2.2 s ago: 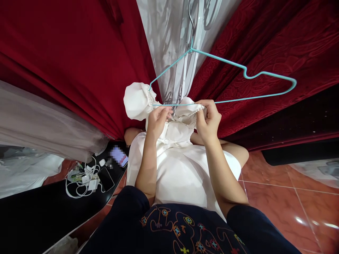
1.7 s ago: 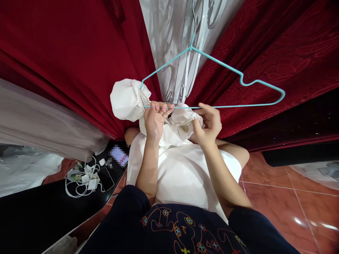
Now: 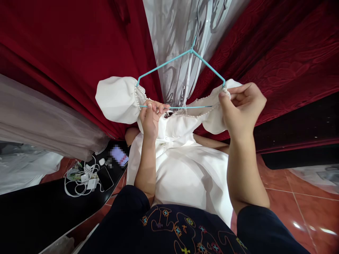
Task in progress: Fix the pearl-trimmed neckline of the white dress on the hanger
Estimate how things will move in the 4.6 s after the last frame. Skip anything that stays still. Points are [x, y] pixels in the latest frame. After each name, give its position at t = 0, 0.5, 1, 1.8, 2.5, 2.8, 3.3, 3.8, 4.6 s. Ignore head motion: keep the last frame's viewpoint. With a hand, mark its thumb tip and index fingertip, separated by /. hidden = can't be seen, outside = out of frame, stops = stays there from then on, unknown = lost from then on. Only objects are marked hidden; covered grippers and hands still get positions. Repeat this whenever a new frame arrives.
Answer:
left hand: [151, 99]/[155, 111] [153, 101]/[156, 112] [157, 104]/[165, 110] [158, 100]/[147, 91] [125, 96]/[127, 86] [126, 103]/[126, 101] [172, 118]/[172, 106] [167, 110]/[166, 108] [160, 107]/[159, 106]
right hand: [220, 94]/[229, 95] [188, 111]/[189, 108] [190, 106]/[193, 108] [192, 104]/[200, 108] [195, 104]/[194, 104] [194, 104]/[193, 104] [193, 104]/[194, 104] [188, 101]/[193, 101] unknown

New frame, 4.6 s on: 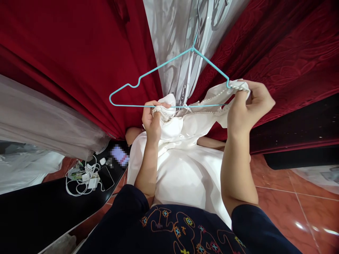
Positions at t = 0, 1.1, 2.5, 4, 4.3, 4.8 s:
left hand: [159, 107]/[158, 106] [166, 109]/[164, 107] [155, 90]/[154, 88] [147, 101]/[155, 116] [143, 100]/[153, 115] [142, 99]/[153, 115]

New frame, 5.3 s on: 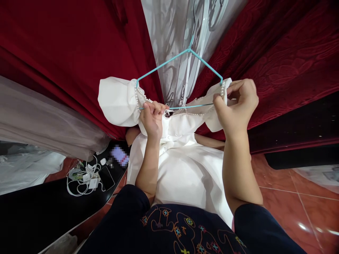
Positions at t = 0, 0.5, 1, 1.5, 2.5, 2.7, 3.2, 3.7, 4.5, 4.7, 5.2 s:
left hand: [142, 99]/[151, 115] [144, 98]/[153, 114] [170, 111]/[171, 113] [150, 101]/[133, 92] [134, 108]/[132, 106] [151, 113]/[153, 109] [162, 113]/[164, 104] [159, 107]/[163, 110] [153, 107]/[156, 108] [155, 107]/[158, 108] [157, 106]/[159, 107]
right hand: [218, 94]/[227, 97] [180, 113]/[178, 107] [182, 111]/[179, 106] [185, 112]/[181, 107] [182, 108]/[183, 109] [180, 107]/[181, 109] [181, 108]/[181, 109] [209, 97]/[233, 76] [245, 94]/[242, 92] [243, 101]/[240, 100] [229, 117]/[231, 113]

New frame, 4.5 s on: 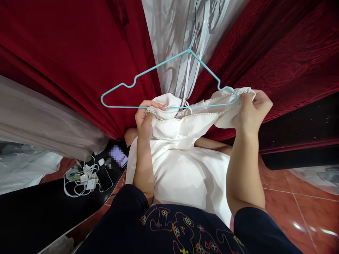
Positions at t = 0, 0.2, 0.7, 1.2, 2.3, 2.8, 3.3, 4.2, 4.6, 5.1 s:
turquoise wire hanger: [190, 52] [192, 52] [190, 52] [191, 53] [197, 53] [197, 54] [195, 53] [191, 53] stops
left hand: [153, 108]/[156, 108] [156, 107]/[158, 108] [157, 106]/[159, 108] [159, 110]/[162, 110] [138, 97]/[138, 93] [152, 94]/[152, 96] [172, 117]/[172, 122] [151, 100]/[157, 107] [149, 101]/[155, 108] [148, 102]/[155, 110]
right hand: [243, 96]/[241, 94] [241, 103]/[239, 102] [228, 119]/[230, 115] [183, 119]/[180, 107] [193, 115]/[193, 109] [190, 116]/[192, 108] [188, 116]/[192, 107] [249, 106]/[258, 104] [257, 98]/[268, 95] [252, 88]/[262, 84]

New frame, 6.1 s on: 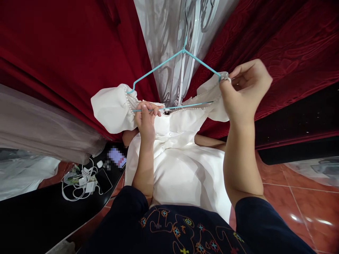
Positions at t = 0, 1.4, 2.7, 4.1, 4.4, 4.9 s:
left hand: [142, 100]/[150, 110] [143, 107]/[135, 104] [147, 109]/[148, 103] [149, 104]/[151, 106] [151, 105]/[151, 106] [137, 114]/[136, 111]
right hand: [224, 82]/[232, 81] [181, 107]/[184, 111] [175, 106]/[184, 112] [206, 114]/[206, 115] [195, 111]/[192, 105] [195, 107]/[193, 104]

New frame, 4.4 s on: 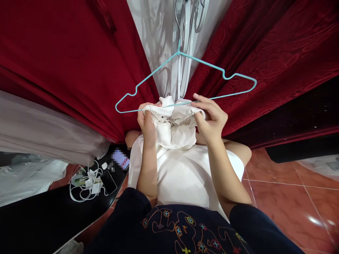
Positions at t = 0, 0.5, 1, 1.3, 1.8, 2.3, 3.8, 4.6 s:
turquoise wire hanger: [179, 54] [186, 53] [184, 52] [182, 52] [180, 54] [182, 54] [178, 54] [179, 54]
left hand: [150, 106]/[151, 107] [137, 115]/[136, 113] [119, 104]/[118, 98] [114, 101]/[116, 94] [141, 95]/[137, 91] [149, 105]/[159, 106] [134, 103]/[145, 114] [136, 103]/[147, 113]
right hand: [193, 110]/[190, 105] [194, 107]/[192, 103] [192, 107]/[190, 105] [190, 109]/[187, 106] [192, 108]/[189, 106] [193, 108]/[189, 106] [233, 82]/[243, 75] [178, 110]/[177, 108]

